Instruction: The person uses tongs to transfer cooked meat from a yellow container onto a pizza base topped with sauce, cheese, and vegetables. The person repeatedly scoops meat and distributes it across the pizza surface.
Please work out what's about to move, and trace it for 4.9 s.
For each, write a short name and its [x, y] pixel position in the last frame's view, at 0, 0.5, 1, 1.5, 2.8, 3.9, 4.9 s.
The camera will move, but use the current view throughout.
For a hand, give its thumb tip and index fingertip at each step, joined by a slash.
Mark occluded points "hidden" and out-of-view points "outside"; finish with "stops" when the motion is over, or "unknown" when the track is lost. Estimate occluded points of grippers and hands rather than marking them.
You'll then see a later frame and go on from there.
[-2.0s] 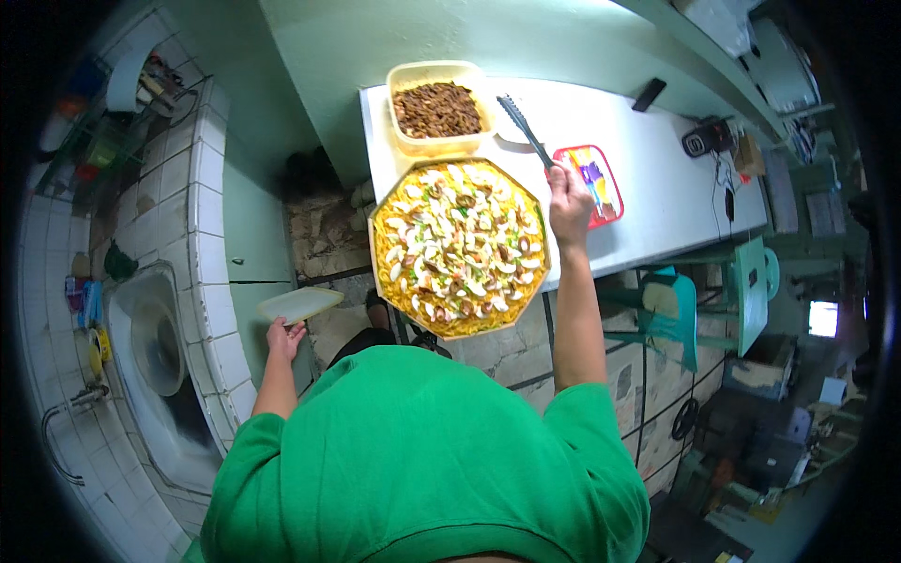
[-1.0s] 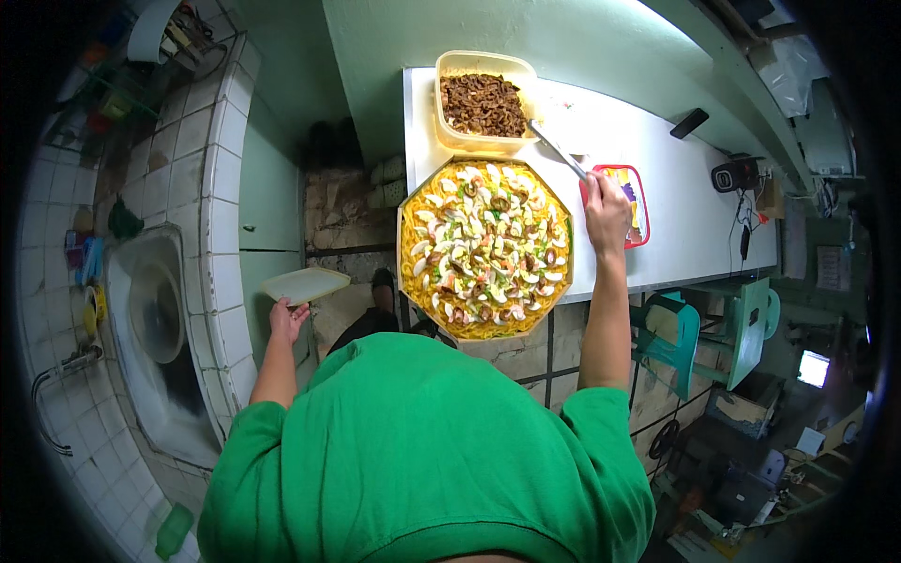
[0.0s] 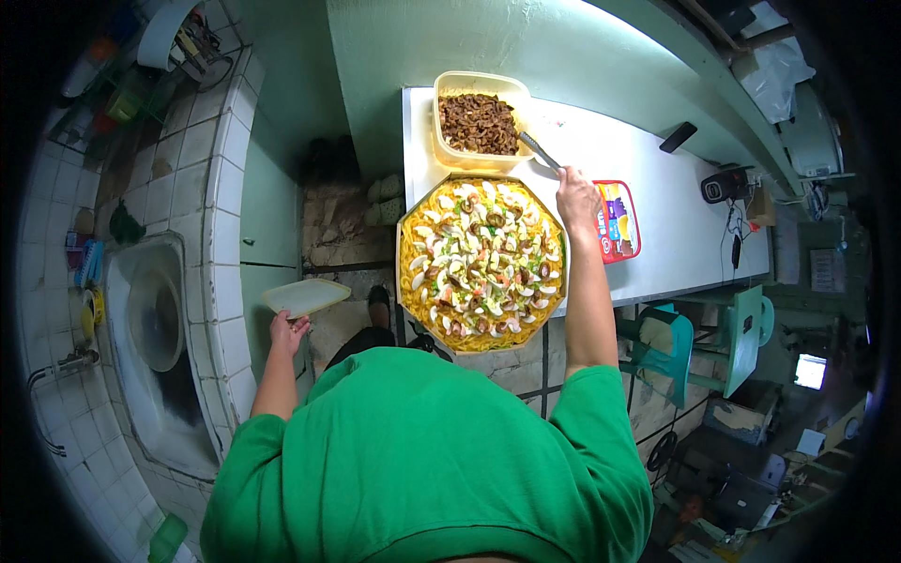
metal tongs: [541, 152] [531, 133] [536, 136] [517, 121] [545, 249] [562, 166] [545, 212]
yellow-rimmed plastic container lid: [307, 296] [298, 297] [300, 287] [295, 299] [299, 321] [299, 317] [299, 306]
left hand: [287, 309]/[290, 309] [280, 308]/[285, 309] [280, 298]/[285, 300] [276, 311]/[281, 312] [281, 331]/[287, 332] [282, 326]/[287, 327] [281, 317]/[285, 318]
right hand: [563, 170]/[565, 174] [550, 142]/[556, 146] [552, 146]/[559, 152] [535, 127]/[542, 129] [568, 269]/[570, 268] [591, 203]/[590, 201] [565, 230]/[568, 238]

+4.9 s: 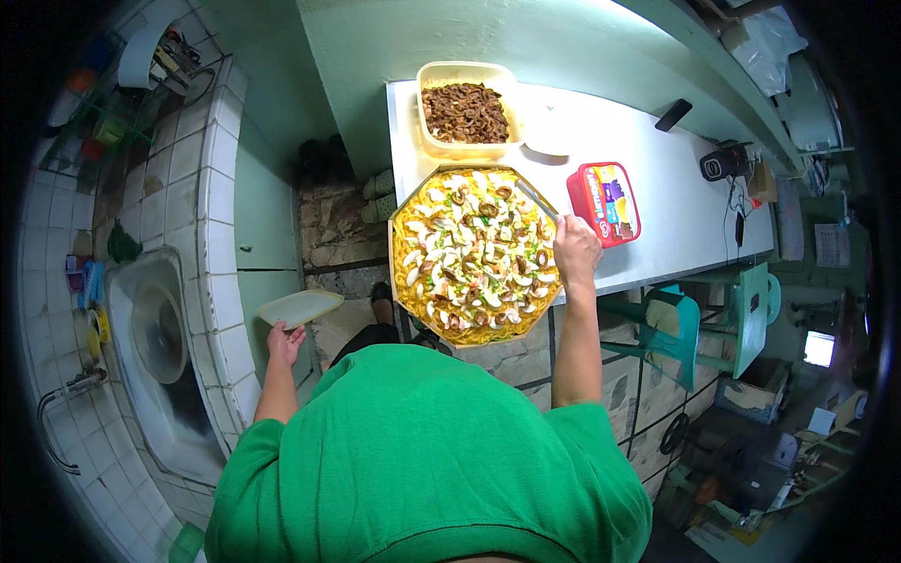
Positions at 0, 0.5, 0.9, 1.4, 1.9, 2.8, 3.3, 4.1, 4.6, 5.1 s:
metal tongs: [538, 198] [495, 109] [499, 98] [494, 97] [542, 160] [477, 260] [531, 138] [485, 89] [516, 128] [486, 130]
right hand: [560, 215]/[564, 224] [514, 119]/[520, 122] [511, 103]/[520, 106] [509, 97]/[517, 102] [576, 182]/[572, 186] [511, 273]/[512, 275] [555, 181]/[549, 177] [512, 102]/[515, 106] [537, 148]/[543, 151] [502, 134]/[511, 138]

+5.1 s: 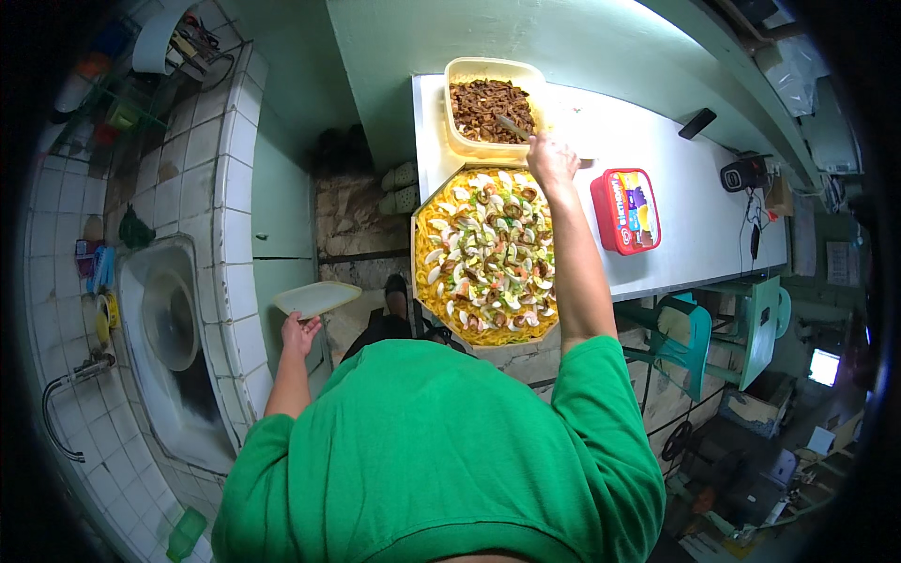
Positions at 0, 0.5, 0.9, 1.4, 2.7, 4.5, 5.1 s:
metal tongs: [514, 129] [572, 141] [518, 118] [491, 128] [532, 126] [563, 292] [558, 269]
yellow-rimmed plastic container lid: [317, 298] [319, 298] [329, 284] [319, 289] [321, 286] [303, 228] [293, 229]
left hand: [298, 310]/[303, 310] [302, 305]/[304, 306] [308, 302]/[310, 300] [300, 301]/[304, 301] [301, 298]/[304, 298] [284, 271]/[275, 261] [277, 259]/[269, 251]
right hand: [530, 135]/[539, 140] [600, 171]/[598, 168] [541, 131]/[546, 133] [532, 127]/[529, 124] [563, 140]/[564, 137] [587, 324]/[585, 317] [583, 294]/[581, 291]

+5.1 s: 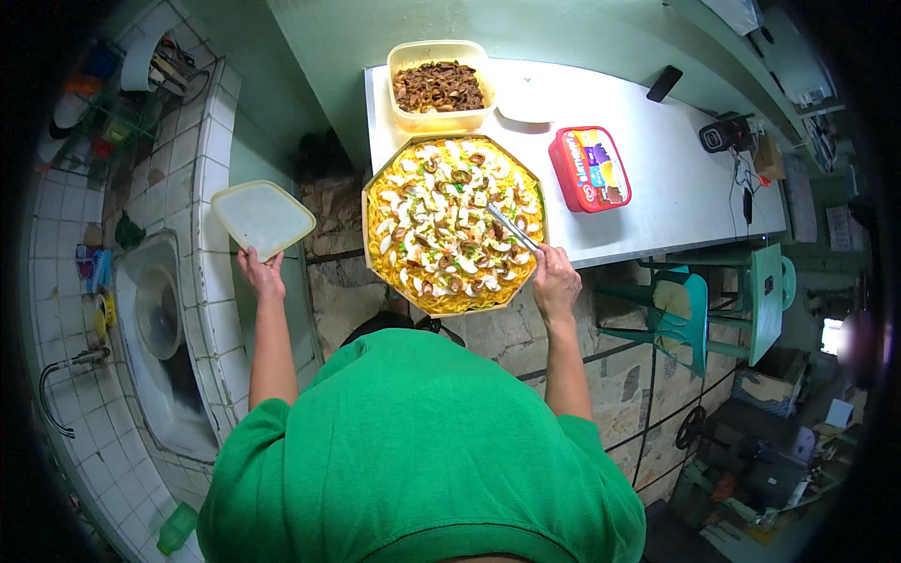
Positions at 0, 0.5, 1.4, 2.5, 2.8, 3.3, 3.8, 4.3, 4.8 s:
metal tongs: [512, 228] [515, 232] [523, 224] [501, 247] [515, 235] [522, 232] [527, 222] [518, 228] [526, 217]
right hand: [542, 251]/[542, 250] [540, 258]/[542, 254] [550, 248]/[550, 246] [528, 263]/[534, 270] [544, 258]/[545, 259] [552, 254]/[552, 255] [553, 242]/[554, 244] [545, 246]/[547, 248] [552, 236]/[553, 237]

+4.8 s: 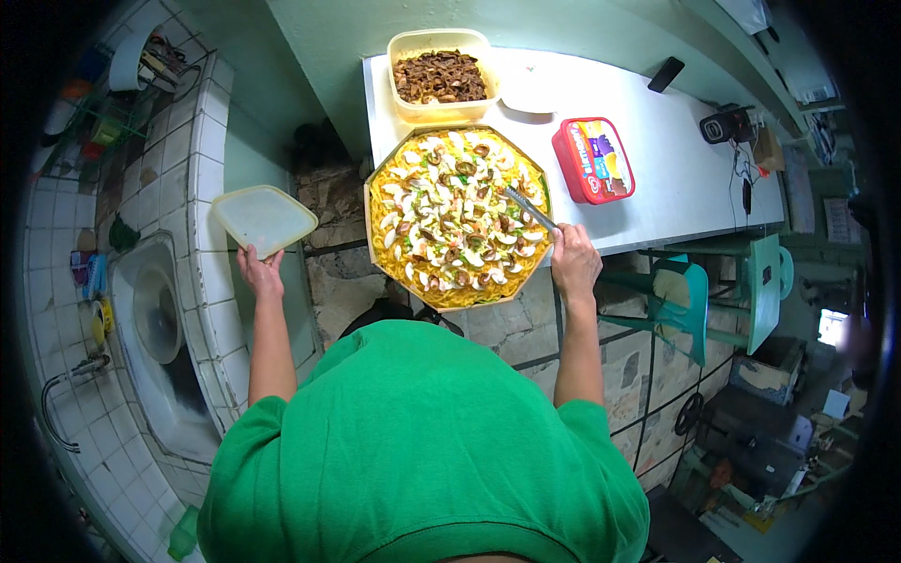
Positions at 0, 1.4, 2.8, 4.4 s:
metal tongs: [532, 210] [511, 205] [539, 259] [548, 207]
yellow-rimmed plastic container lid: [265, 221] hidden [445, 60] [447, 66]
right hand: [559, 230]/[560, 230] [537, 222]/[541, 223] [558, 295]/[563, 287] [573, 233]/[577, 223]

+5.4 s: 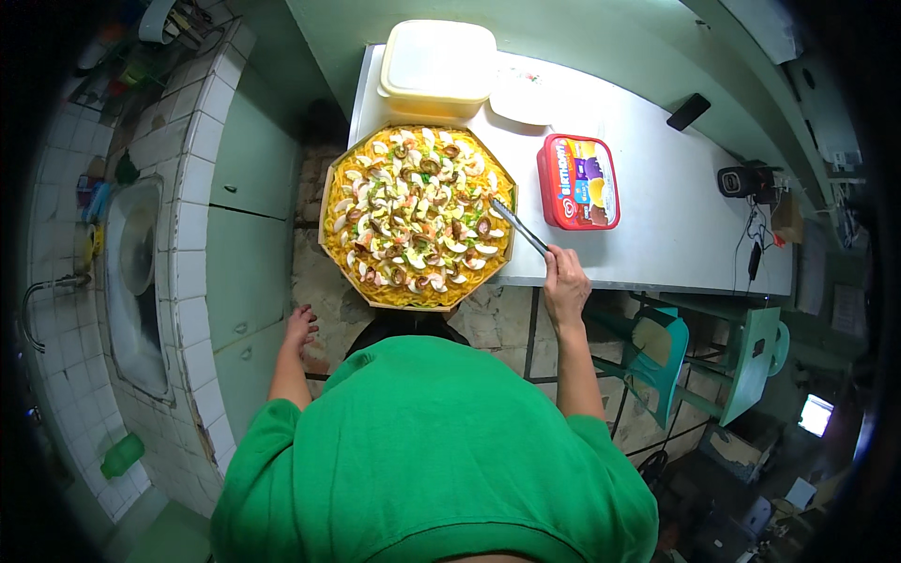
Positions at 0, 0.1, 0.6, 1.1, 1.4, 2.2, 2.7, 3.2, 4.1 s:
metal tongs: [521, 227] [519, 223] [520, 240] [520, 227] [520, 235] [515, 200] [546, 183] [527, 208] [511, 106]
left hand: [307, 311]/[307, 306] [312, 308]/[311, 303] [303, 324]/[303, 321] [305, 309]/[303, 304] [303, 320]/[303, 315] [305, 310]/[304, 305] [298, 315]/[296, 310] [325, 92]/[305, 69] [508, 115]/[505, 115]
right hand: [551, 257]/[551, 252] [548, 248]/[549, 243] [553, 263]/[552, 261] [550, 248]/[551, 245] [550, 256]/[552, 252] [544, 226]/[546, 219] [576, 231]/[578, 216] [553, 249]/[552, 239] [590, 110]/[589, 111]

